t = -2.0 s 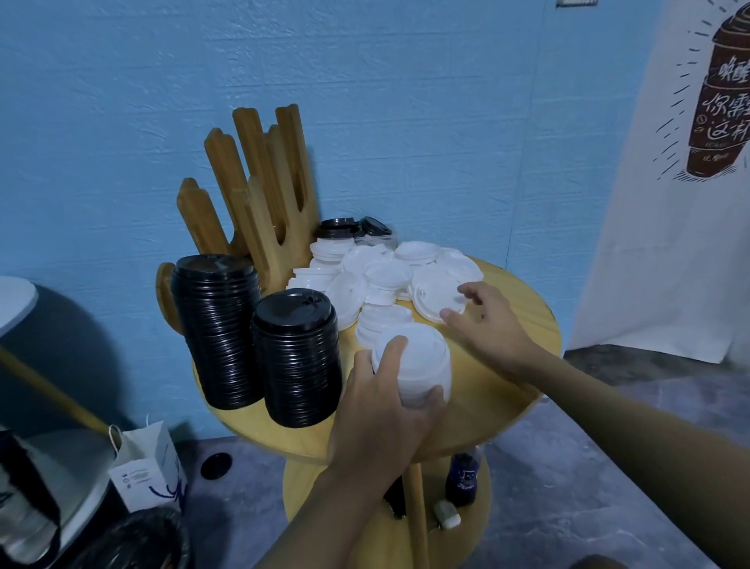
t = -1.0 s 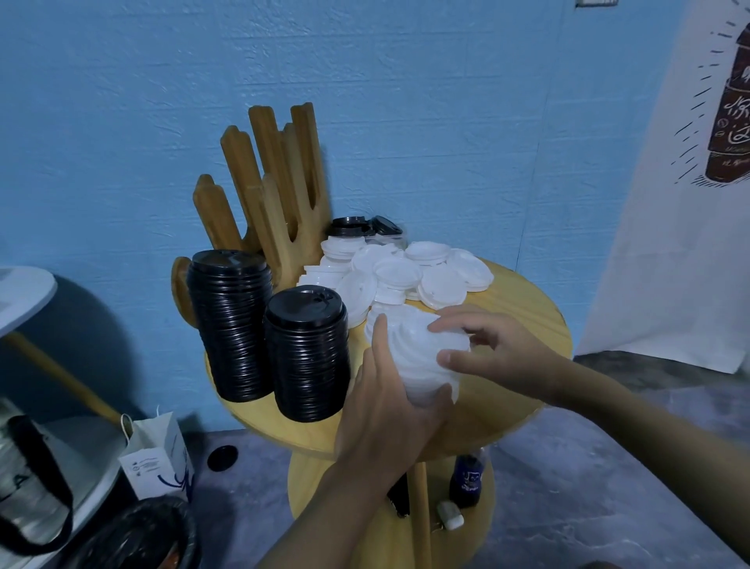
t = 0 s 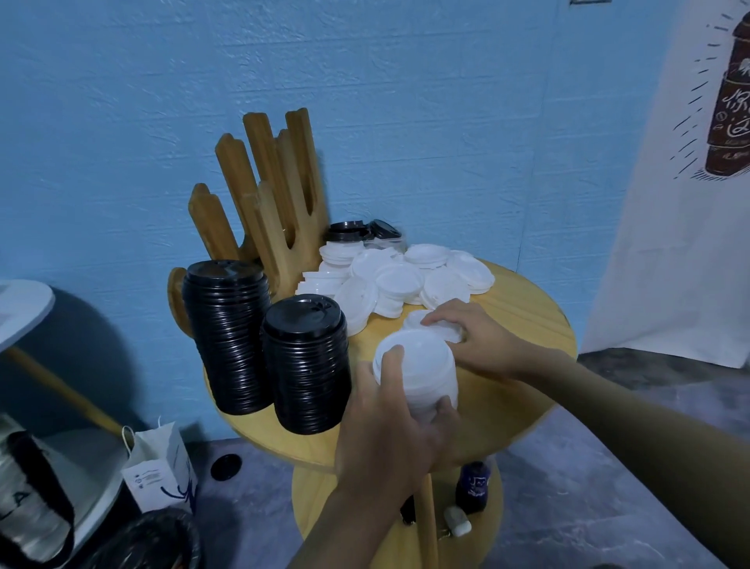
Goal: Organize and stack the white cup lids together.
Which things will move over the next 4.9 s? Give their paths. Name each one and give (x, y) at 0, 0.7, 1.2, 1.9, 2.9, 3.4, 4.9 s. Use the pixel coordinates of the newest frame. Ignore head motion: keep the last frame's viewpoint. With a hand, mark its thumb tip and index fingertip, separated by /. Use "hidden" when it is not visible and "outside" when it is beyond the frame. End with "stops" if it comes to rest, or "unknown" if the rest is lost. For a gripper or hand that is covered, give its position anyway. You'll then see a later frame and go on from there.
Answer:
tall stack of white lids: (416, 371) (422, 371) (424, 377) (423, 370) (425, 362) (424, 336) (429, 338)
white cup lid: (434, 325) (487, 318) (421, 348) (423, 349) hidden hidden hidden
white cup lid: hidden (473, 353) (473, 353) (478, 347) (422, 337) (422, 314) hidden
white cup lid: (445, 289) (445, 289) (445, 289) (445, 289) (445, 289) (447, 287) (427, 310)
left hand: (446, 399)/(400, 348) (451, 382)/(399, 332) (456, 375)/(376, 312) (446, 381)/(408, 334) (451, 376)/(416, 327) (445, 346)/(415, 305) (448, 343)/(399, 286)
right hand: (426, 347)/(420, 328) (480, 325)/(485, 310) (419, 373)/(413, 343) (466, 360)/(472, 343) (447, 324)/(439, 315) (439, 306)/(456, 281) (416, 328)/(410, 309)

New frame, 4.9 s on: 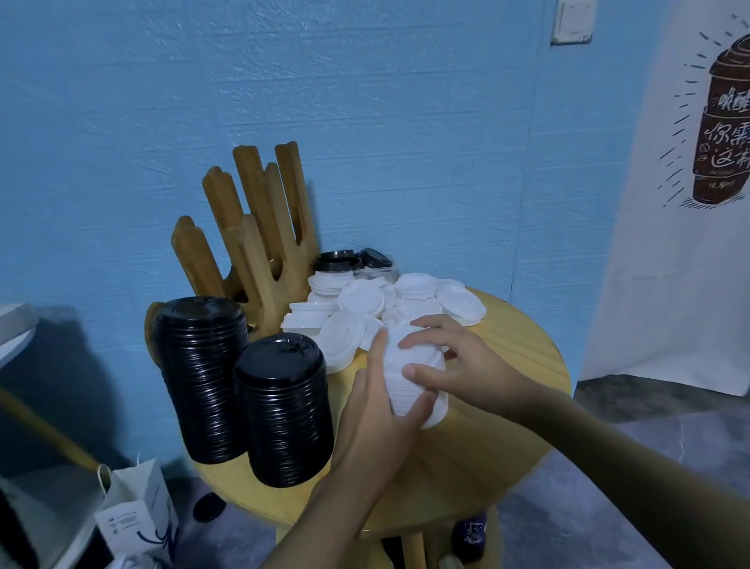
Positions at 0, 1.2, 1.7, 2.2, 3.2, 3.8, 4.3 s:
tall stack of white lids: (415, 379) (406, 372) (405, 372) (404, 371) (406, 377) (406, 376) (400, 370)
white cup lid: hidden (468, 343) (467, 374) (470, 323) (402, 345) (404, 345) (397, 343)
left hand: (435, 385)/(384, 324) (424, 384)/(391, 337) (426, 385)/(391, 336) (429, 386)/(360, 325) (430, 384)/(361, 322) (431, 385)/(366, 322) (423, 385)/(387, 334)
right hand: (401, 369)/(395, 348) (498, 323)/(492, 321) (464, 374)/(469, 358) (455, 339)/(467, 314) (395, 368)/(391, 335) (398, 366)/(390, 341) (433, 346)/(438, 316)

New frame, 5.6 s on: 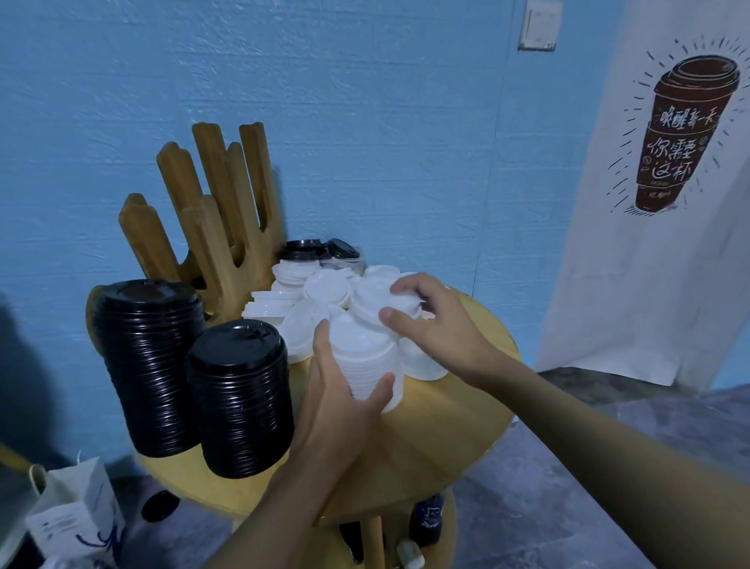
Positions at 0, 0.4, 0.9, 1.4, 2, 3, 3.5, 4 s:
tall stack of white lids: (366, 360) (370, 361) (371, 358) (370, 358) (369, 365) (369, 361) (372, 359) (375, 344)
white cup lid: (386, 300) (366, 329) (368, 330) (367, 329) hidden hidden hidden hidden
white cup lid: (422, 360) (422, 360) (422, 360) (434, 315) (381, 307) (366, 324) (370, 327) (374, 313)
left hand: (392, 372)/(325, 310) (393, 374)/(330, 308) (391, 376)/(347, 320) (392, 376)/(346, 320) (394, 374)/(341, 316) (398, 376)/(327, 305) (397, 376)/(339, 309) (397, 362)/(367, 313)
right hand: (381, 311)/(390, 293) (363, 350)/(355, 328) (413, 340)/(413, 320) (416, 332)/(434, 283) (378, 328)/(394, 281) (373, 345)/(362, 318) (362, 354)/(372, 313) (423, 307)/(444, 283)

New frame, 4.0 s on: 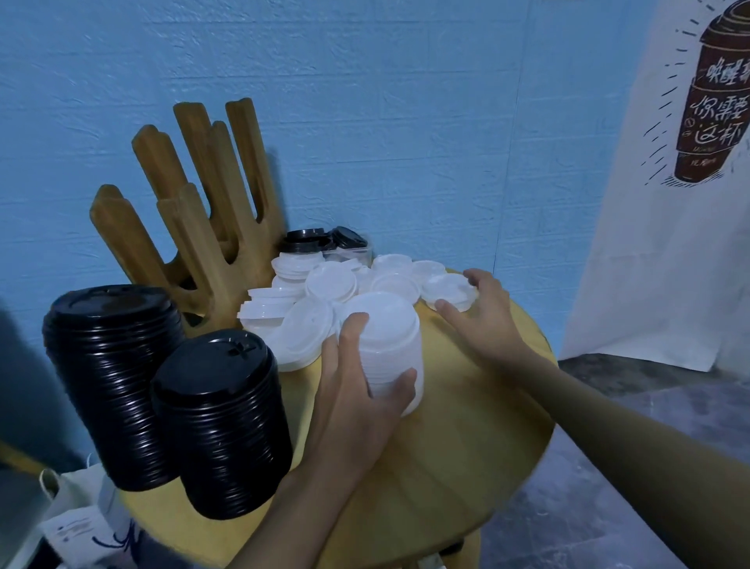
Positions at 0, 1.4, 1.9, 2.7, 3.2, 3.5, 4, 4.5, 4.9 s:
tall stack of white lids: (383, 352) (381, 349) (387, 345) (387, 346) (385, 346) (384, 347) (390, 342) (473, 283) (480, 274)
white cup lid: (449, 291) (377, 308) (383, 309) (383, 310) (381, 309) hidden hidden hidden hidden
white cup lid: hidden (449, 293) (446, 300) (451, 338) (455, 336) (409, 266) (383, 307) (474, 249) (481, 240)
left hand: (410, 372)/(372, 316) (421, 363)/(323, 288) (415, 369)/(370, 306) (413, 369)/(367, 306) (413, 367)/(364, 302) (420, 362)/(340, 287) (430, 377)/(366, 318) (446, 397)/(425, 367) (438, 393)/(422, 367)
right hand: (439, 303)/(463, 274) (373, 333)/(369, 303) (439, 309)/(444, 288) (472, 314)/(465, 314) (449, 353)/(453, 320) (406, 285)/(410, 260) (374, 360)/(379, 297) (456, 285)/(484, 248) (459, 277)/(492, 232)

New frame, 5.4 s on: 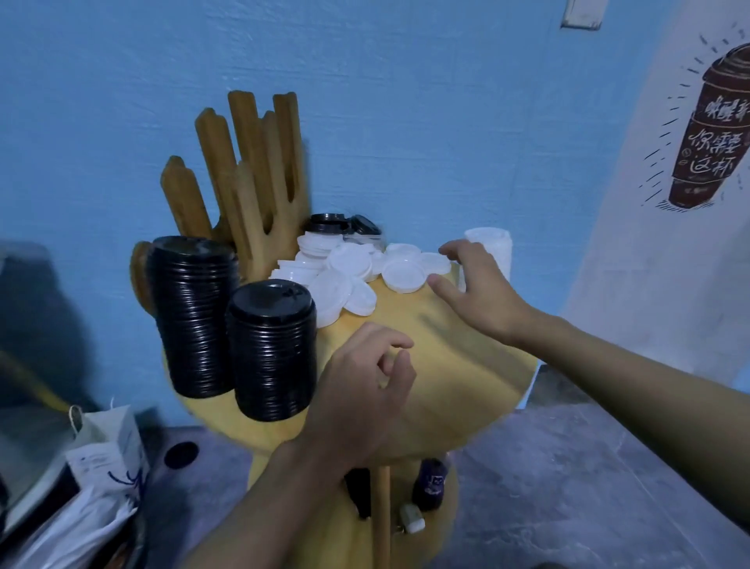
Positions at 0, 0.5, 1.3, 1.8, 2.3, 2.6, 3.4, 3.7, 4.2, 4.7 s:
shorter stack of black lids: (273, 348) (288, 349) (494, 292) (500, 285) (461, 300) stops
taller stack of black lids: (195, 316) (195, 316) (195, 316) (195, 316) (195, 316) (202, 318) (463, 323) (503, 309) stops
left hand: (402, 352)/(413, 347) (304, 386)/(245, 324) (487, 328)/(474, 290) (486, 332)/(474, 289) (294, 316)/(303, 306) (197, 335)/(142, 289) (462, 362)/(433, 299) (488, 348)/(476, 291) (277, 362)/(264, 334) (286, 354)/(271, 331)
right hand: (429, 275)/(439, 251) (278, 341)/(284, 304) (516, 281)/(506, 257) (528, 275)/(509, 249) (302, 255)/(289, 227) (166, 277)/(176, 248) (480, 286)/(463, 257) (528, 278)/(511, 250) (361, 316)/(350, 296) (314, 309)/(327, 272)

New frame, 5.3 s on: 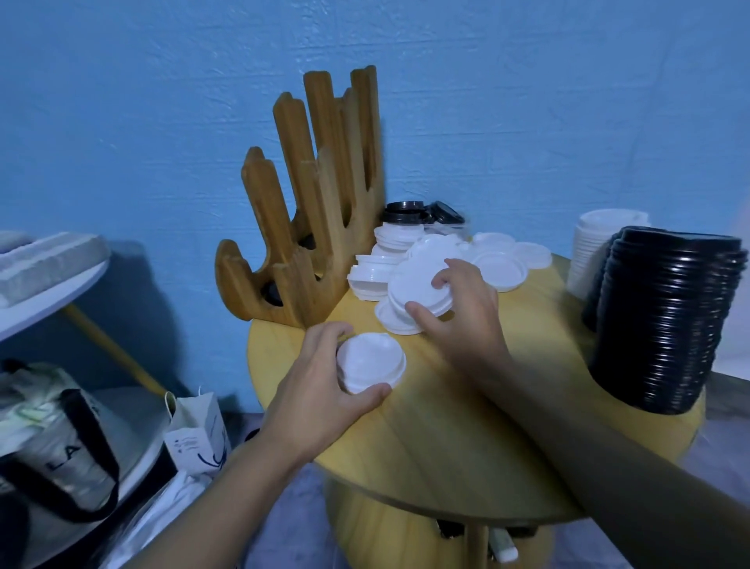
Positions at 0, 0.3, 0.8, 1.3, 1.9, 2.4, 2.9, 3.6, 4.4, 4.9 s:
nested white cup lids: (422, 283) (381, 342) (374, 357) (374, 356) hidden hidden hidden hidden hidden hidden
white cup lid: hidden (447, 291) (447, 291) (442, 297) (376, 347) (377, 354) (375, 351) hidden hidden hidden
white cup lid: hidden hidden hidden (420, 294) (420, 294) (415, 297) (433, 312) (371, 346) stops
left hand: (390, 386)/(356, 328) (392, 389)/(345, 313) (385, 386)/(372, 346) (390, 385)/(370, 347) (392, 390)/(345, 312) (390, 380)/(367, 334) (386, 376)/(363, 332) (396, 388)/(345, 316) (392, 389)/(348, 313) (388, 384)/(366, 330)
right hand: (410, 305)/(433, 287) (370, 361)/(393, 335) (403, 324)/(411, 305) (431, 306)/(445, 298) (377, 376)/(374, 341) (409, 318)/(410, 291) (422, 318)/(430, 306) (386, 368)/(366, 343) (373, 364)/(387, 351) (421, 339)/(398, 306)

